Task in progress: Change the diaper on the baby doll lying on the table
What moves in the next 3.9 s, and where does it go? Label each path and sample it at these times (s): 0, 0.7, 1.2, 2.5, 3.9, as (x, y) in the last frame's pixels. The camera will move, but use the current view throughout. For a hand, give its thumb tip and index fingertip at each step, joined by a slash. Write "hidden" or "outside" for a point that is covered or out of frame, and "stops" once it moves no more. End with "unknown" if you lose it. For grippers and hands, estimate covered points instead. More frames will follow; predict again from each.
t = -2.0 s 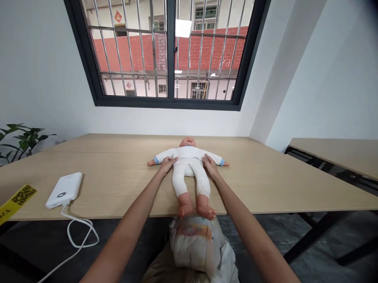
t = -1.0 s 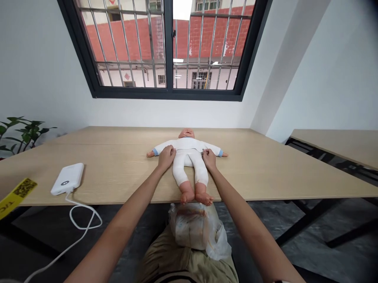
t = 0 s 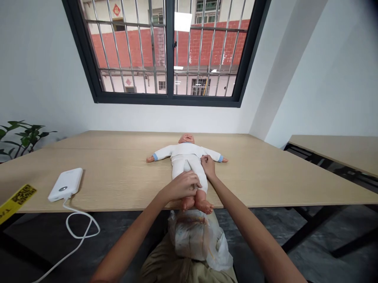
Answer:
left hand: (198, 189)/(202, 191) (202, 186)/(205, 188) (201, 187)/(201, 192) (201, 190)/(200, 191) (181, 186)/(176, 174)
right hand: (203, 157)/(202, 158) (203, 158)/(203, 158) (203, 157)/(203, 159) (203, 157)/(203, 159) (183, 185)/(182, 188)

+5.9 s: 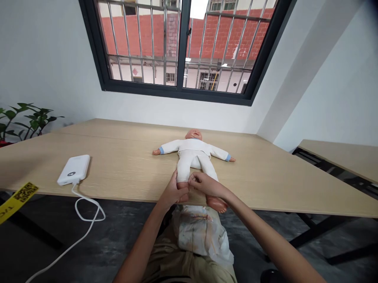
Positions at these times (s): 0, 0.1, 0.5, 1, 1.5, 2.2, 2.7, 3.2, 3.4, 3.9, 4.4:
right hand: (190, 182)/(191, 186) (192, 178)/(192, 181) (218, 160)/(217, 162) (215, 162)/(214, 165) stops

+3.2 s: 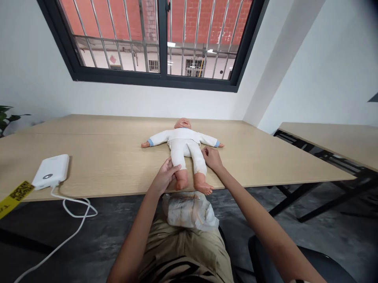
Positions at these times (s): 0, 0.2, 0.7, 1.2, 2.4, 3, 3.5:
white diaper with orange print: (190, 211) (190, 211) (190, 211) hidden hidden (246, 225) hidden
left hand: (182, 165)/(178, 156) (184, 166)/(178, 155) (178, 207)/(175, 215) unknown
right hand: (204, 149)/(204, 153) (204, 150)/(203, 153) (202, 151)/(202, 153) (203, 150)/(203, 153) (225, 206)/(216, 196) (228, 213)/(226, 192) unknown

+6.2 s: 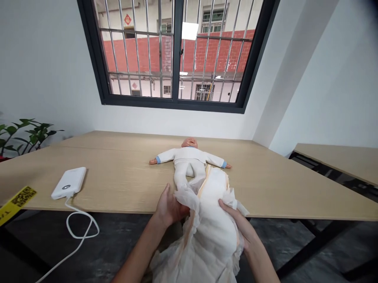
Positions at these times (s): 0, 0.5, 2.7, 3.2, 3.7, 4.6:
baby doll in white outfit: (190, 163) (189, 163) (197, 152) (193, 161) stops
white diaper with orange print: (208, 230) (231, 227) hidden hidden (190, 185) (191, 180)
left hand: (175, 183)/(190, 189) (181, 173)/(203, 182) (193, 133)/(197, 142) (187, 173)/(197, 182) (184, 180)/(194, 189) (185, 181)/(194, 189)
right hand: (218, 200)/(212, 195) (244, 197)/(243, 192) unknown

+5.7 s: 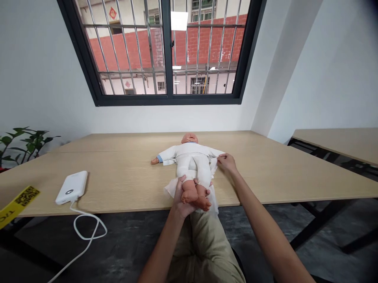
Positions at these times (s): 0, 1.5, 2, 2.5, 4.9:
white diaper with orange print: hidden (193, 176) (193, 176) (194, 187) (195, 162)
left hand: (187, 176)/(196, 183) (184, 175)/(192, 178) (177, 176)/(179, 177) (176, 178)/(173, 175) (192, 160)/(195, 154)

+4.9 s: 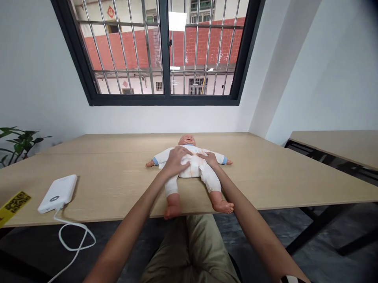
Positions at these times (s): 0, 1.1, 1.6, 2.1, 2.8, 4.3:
left hand: (188, 163)/(192, 157) (199, 159)/(200, 155) (195, 156)/(199, 150) (199, 171)/(203, 158) (205, 187)/(213, 174) (206, 186)/(214, 175)
right hand: (199, 149)/(200, 148) (219, 158)/(220, 160) (210, 169)/(209, 168) (213, 149)/(214, 148) (206, 155)/(204, 149) (192, 157)/(192, 153)

